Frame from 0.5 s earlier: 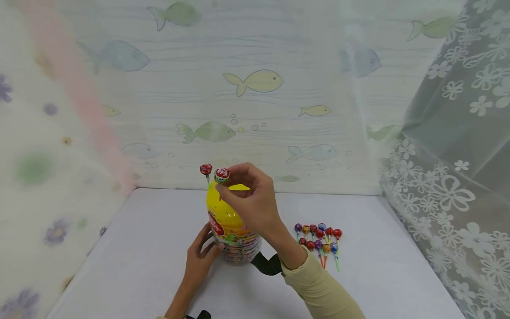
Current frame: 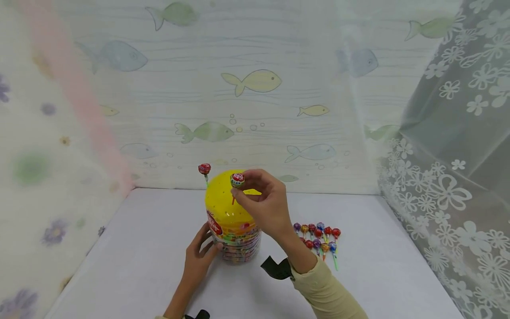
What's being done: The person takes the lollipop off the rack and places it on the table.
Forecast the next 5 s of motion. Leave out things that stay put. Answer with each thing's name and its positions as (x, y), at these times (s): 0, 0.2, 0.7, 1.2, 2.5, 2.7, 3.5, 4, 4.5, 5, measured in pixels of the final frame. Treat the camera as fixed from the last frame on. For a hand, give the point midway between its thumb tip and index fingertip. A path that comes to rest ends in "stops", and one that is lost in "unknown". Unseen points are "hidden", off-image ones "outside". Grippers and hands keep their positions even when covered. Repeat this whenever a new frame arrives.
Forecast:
green-wrapped lollipop with orange stick: (237, 182) (246, 185) (268, 188) (292, 199) (337, 236) (341, 239) (342, 247) stops
right hand: (234, 184) (243, 187) (263, 191) (290, 202) (334, 237) (339, 241) (342, 251) (341, 251) (342, 245) (314, 239)

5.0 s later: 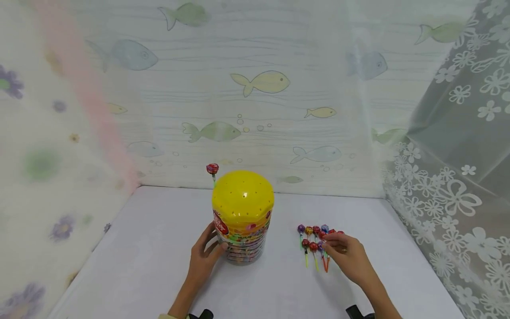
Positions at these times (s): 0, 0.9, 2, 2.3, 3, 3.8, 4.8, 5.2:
red-wrapped lollipop with green stick: (212, 170) (212, 170) (212, 170) (212, 169) (211, 170) (210, 163) (217, 147) (231, 152)
right hand: (320, 242) (257, 207) (214, 173) (214, 174) (209, 176) (208, 169) (214, 152) (228, 158)

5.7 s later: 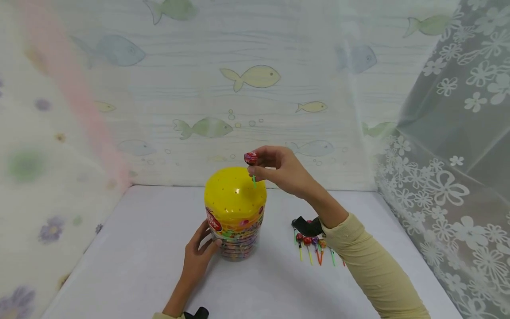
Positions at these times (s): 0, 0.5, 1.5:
red-wrapped lollipop with green stick: (251, 160) (299, 174) (298, 238)
right hand: (247, 167) (294, 179) (294, 242)

